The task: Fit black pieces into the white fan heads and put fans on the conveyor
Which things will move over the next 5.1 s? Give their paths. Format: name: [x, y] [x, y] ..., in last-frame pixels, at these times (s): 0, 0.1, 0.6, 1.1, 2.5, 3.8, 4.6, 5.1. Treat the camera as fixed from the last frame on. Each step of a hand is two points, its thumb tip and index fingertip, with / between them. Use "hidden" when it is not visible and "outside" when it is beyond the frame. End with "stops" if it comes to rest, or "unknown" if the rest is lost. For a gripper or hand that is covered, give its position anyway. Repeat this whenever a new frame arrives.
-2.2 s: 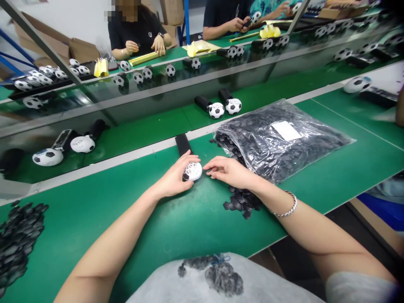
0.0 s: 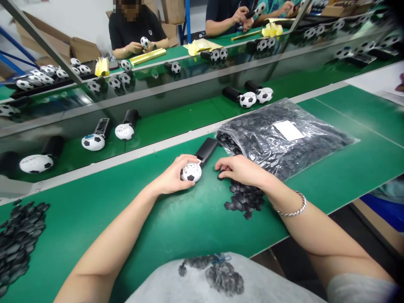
soccer-ball fan with black handle: [195, 166] [195, 165] [195, 166] [193, 170] [193, 169] [200, 101] [224, 97] [224, 97]
soccer-ball fan with black handle: [96, 137] [96, 137] [96, 137] [96, 137] [96, 137] [156, 115] [186, 163] [191, 173]
left hand: [194, 185]/[201, 164] [193, 184]/[199, 163] [200, 179]/[195, 159] [198, 181]/[198, 161] [200, 180]/[197, 162] [165, 124]/[154, 110] [193, 173]/[184, 151] [195, 183]/[192, 164]
right hand: [220, 174]/[217, 172] [217, 172]/[214, 170] [209, 169]/[203, 169] [202, 175]/[198, 178] [201, 175]/[199, 175] [204, 119]/[212, 105] [220, 178]/[216, 178] [206, 169]/[201, 165]

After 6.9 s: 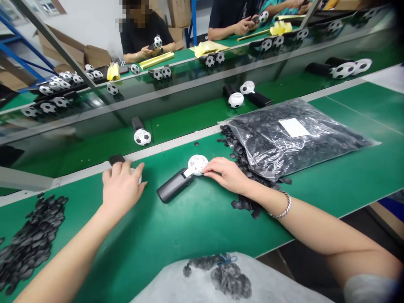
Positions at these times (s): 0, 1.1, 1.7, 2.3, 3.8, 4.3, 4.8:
soccer-ball fan with black handle: [188, 173] [200, 168] [196, 173] [194, 170] [194, 172] [191, 171] [189, 171]
left hand: [145, 178]/[144, 164] [201, 177]/[200, 158] [188, 176]/[201, 159] [186, 173]/[202, 158] [208, 183]/[205, 166] unknown
right hand: [205, 173]/[202, 173] [215, 160]/[216, 160] [219, 165]/[212, 167] [213, 172]/[207, 173] [207, 177]/[212, 177] unknown

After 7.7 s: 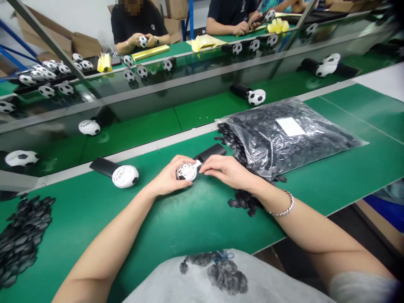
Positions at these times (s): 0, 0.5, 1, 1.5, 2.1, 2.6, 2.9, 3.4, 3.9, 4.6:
soccer-ball fan with black handle: [193, 168] [190, 172] [190, 171] [187, 174] [160, 155] [173, 106] [225, 93] stops
soccer-ball fan with black handle: [119, 173] [119, 173] [119, 173] [119, 173] [119, 173] [122, 175] [143, 168] [169, 165] stops
clear plastic bag of black pieces: [288, 136] [288, 136] [288, 136] [288, 136] [288, 136] [288, 136] [288, 136] [291, 133] [308, 122] [301, 126]
left hand: [192, 183]/[197, 164] [193, 183]/[198, 165] [196, 183]/[198, 165] [195, 183]/[199, 169] [172, 163]/[166, 142] [115, 185]/[131, 166] [145, 174]/[144, 161] [172, 170]/[161, 153] stops
right hand: [206, 171]/[200, 173] [204, 175]/[197, 172] [200, 176]/[197, 178] [197, 178]/[201, 178] [196, 160]/[195, 148] [179, 110]/[185, 110] [202, 128]/[200, 121] [248, 151]/[253, 135] [286, 132]/[285, 121] [227, 174]/[227, 151]

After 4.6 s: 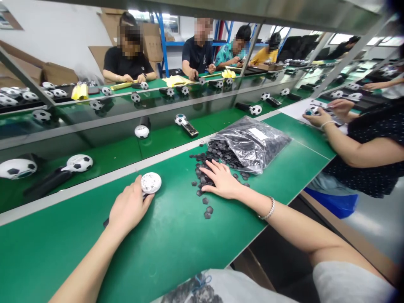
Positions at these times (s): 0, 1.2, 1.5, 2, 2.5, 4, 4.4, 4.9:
soccer-ball fan with black handle: [148, 185] [164, 186] [164, 187] [164, 186] [167, 189] [161, 189] stops
left hand: [150, 191]/[141, 176] [162, 196]/[164, 172] [170, 197]/[165, 172] [170, 196]/[167, 174] [171, 197]/[168, 175] [175, 197]/[171, 177] [174, 196]/[172, 178] [171, 200]/[173, 180]
right hand: [201, 187]/[200, 167] [178, 180]/[174, 183] [171, 193]/[172, 194] [170, 193]/[173, 188] [179, 180]/[181, 177] [174, 193]/[176, 188] [173, 193]/[174, 183] [191, 168]/[192, 170]

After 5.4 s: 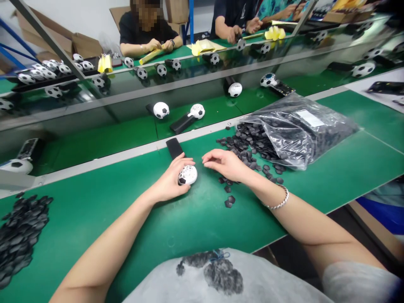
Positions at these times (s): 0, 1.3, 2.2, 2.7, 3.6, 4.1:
left hand: [186, 185]/[195, 166] [195, 181]/[196, 168] [189, 181]/[190, 162] [185, 183]/[191, 165] [191, 181]/[191, 163] [193, 180]/[191, 164]
right hand: [205, 163]/[203, 164] [192, 175]/[197, 171] [216, 170]/[215, 171] [208, 170]/[204, 171] [197, 176]/[196, 177] [194, 174]/[195, 176]

